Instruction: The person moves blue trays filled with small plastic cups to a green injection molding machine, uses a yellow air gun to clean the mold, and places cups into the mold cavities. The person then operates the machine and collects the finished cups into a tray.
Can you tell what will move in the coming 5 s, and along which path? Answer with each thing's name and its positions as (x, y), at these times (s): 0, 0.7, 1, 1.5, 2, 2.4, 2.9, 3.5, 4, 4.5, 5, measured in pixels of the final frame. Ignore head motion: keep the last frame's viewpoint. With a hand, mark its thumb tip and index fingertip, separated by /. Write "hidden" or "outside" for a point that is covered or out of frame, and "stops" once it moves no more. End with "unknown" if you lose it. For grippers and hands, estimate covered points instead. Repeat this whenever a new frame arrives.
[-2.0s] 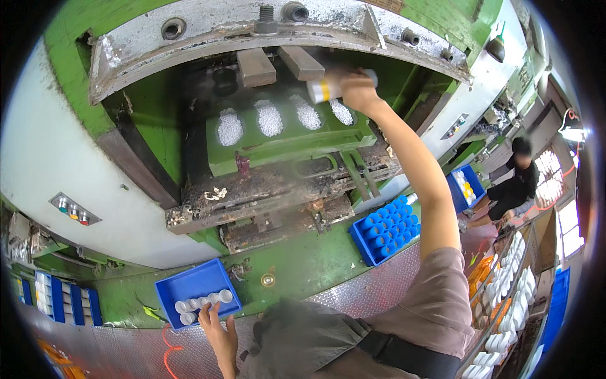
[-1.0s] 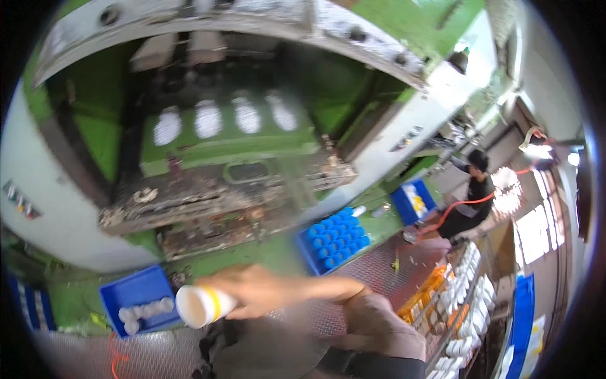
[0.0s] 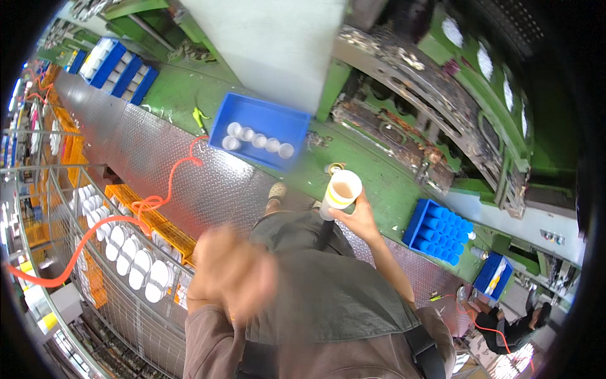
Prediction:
stack of white cups with yellow band: (340, 194) (273, 159) (277, 157) (268, 161) stops
translucent cup of white pellets: (286, 151) (286, 151) (286, 151) (286, 151) (285, 151) (288, 157) (296, 155) (373, 206) (375, 214) (384, 218) (393, 223)
bunch of translucent pellet cups: (259, 140) (259, 140) (259, 140) (259, 140) (261, 140) (263, 144) (263, 125) (307, 177) (308, 185) (307, 185) hidden
left hand: (265, 242)/(273, 239) (251, 175)/(248, 171) (252, 167)/(249, 160) (262, 159)/(266, 152) (266, 144)/(262, 143) (272, 149)/(266, 149) (265, 128)/(260, 129) (320, 192)/(316, 186) (324, 197)/(322, 190) (320, 198)/(317, 192) (317, 202)/(313, 197)
right hand: (330, 209)/(347, 180) (269, 167)/(281, 158) (271, 164)/(283, 157) (270, 173)/(279, 162) (287, 168)/(289, 155) (288, 169)/(290, 161) (290, 167)/(294, 159) (356, 217)/(375, 189) (360, 226)/(368, 194) (369, 230)/(381, 199) (375, 236)/(393, 207)

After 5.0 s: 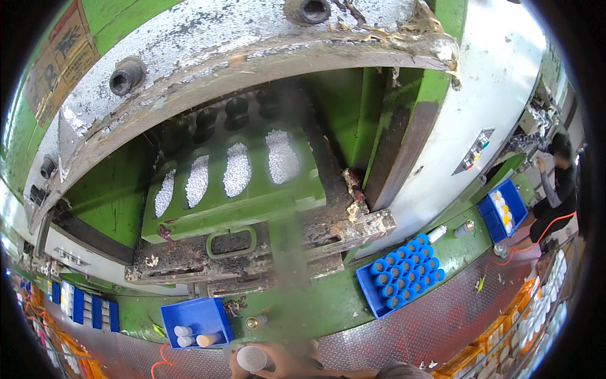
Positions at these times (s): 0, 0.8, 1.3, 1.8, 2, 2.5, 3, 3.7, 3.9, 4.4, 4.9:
translucent cup of white pellets: (252, 358) (258, 362) (255, 359) (241, 351) (236, 349) (216, 339) (203, 345) (187, 363) (189, 363) outside outside
bunch of translucent pellet cups: hidden hidden hidden (217, 341) (216, 343) (181, 334) (165, 332) (169, 330) (173, 333) (206, 347) outside
left hand: (255, 353)/(252, 351) (257, 358)/(254, 355) (258, 353)/(255, 349) (237, 346)/(234, 349) (225, 345)/(219, 347) (188, 344)/(185, 337) (167, 335)/(163, 332) (178, 339)/(172, 334) (182, 343)/(176, 339) (218, 354)/(209, 353) outside
right hand: (253, 371)/(254, 343) (259, 373)/(261, 348) (259, 370)/(253, 344) (245, 359)/(247, 332) (241, 357)/(245, 329) (236, 349)/(238, 305) (223, 355)/(224, 311) (209, 368)/(198, 339) (212, 373)/(203, 339) outside outside

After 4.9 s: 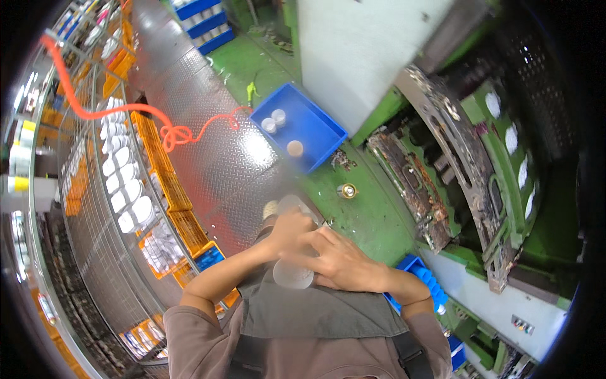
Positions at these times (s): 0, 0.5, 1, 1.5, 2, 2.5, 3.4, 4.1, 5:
translucent cup of white pellets: (294, 271) (187, 259) (162, 219) (158, 209) hidden hidden hidden (286, 280) (179, 233)
bunch of translucent pellet cups: (296, 212) (183, 213) (172, 193) (171, 186) (176, 217) (233, 227) (320, 239) (327, 247) (211, 201)
yellow air gun: (251, 92) (251, 92) (254, 91) (241, 88) (304, 160) (508, 257) (545, 190) (550, 190) (311, 167)
orange coiled air hose: (175, 135) (188, 143) (244, 157) (212, 188) (190, 248) (278, 272) (416, 260) (405, 280) (290, 255)
left hand: (314, 238)/(306, 234) (192, 222)/(190, 221) (173, 200)/(171, 200) (170, 194)/(167, 195) (178, 226)/(178, 224) (237, 239)/(237, 233) (322, 258)/(315, 250) (324, 263)/(320, 255) (210, 214)/(208, 207)
right hand: (310, 274)/(284, 253) (220, 144)/(219, 144) (256, 102)/(262, 96) (243, 99)/(251, 92) (300, 168)/(307, 171) (498, 250)/(498, 262) (544, 194)/(542, 195) (546, 197)/(544, 196) (310, 179)/(313, 183)

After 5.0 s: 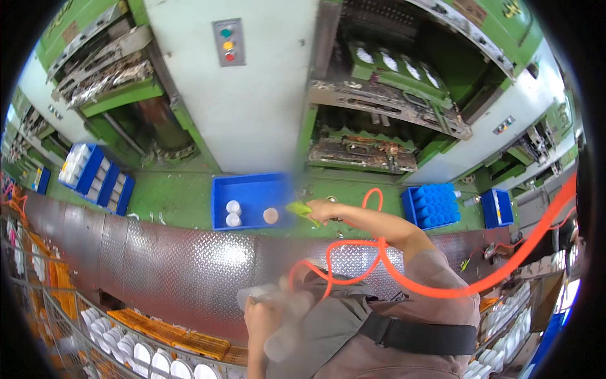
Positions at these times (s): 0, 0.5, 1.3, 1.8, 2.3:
translucent cup of white pellets: (281, 345) (251, 335) (198, 354) (259, 369) (285, 374)
bunch of translucent pellet cups: (274, 299) (234, 293) (206, 321) (263, 335) (299, 340)
yellow air gun: (301, 210) (226, 199) (185, 199) stops
orange coiled air hose: (360, 265) (301, 262) (231, 260) (185, 323) (238, 299)
left hand: (285, 307)/(277, 305) (247, 297)/(241, 298) (214, 326)/(209, 321) (271, 348)/(268, 343) (307, 352)/(303, 346)
right hand: (310, 217)/(313, 218) (232, 203)/(235, 202) (313, 264)/(312, 262) outside/(238, 305) (306, 346)/(293, 324)

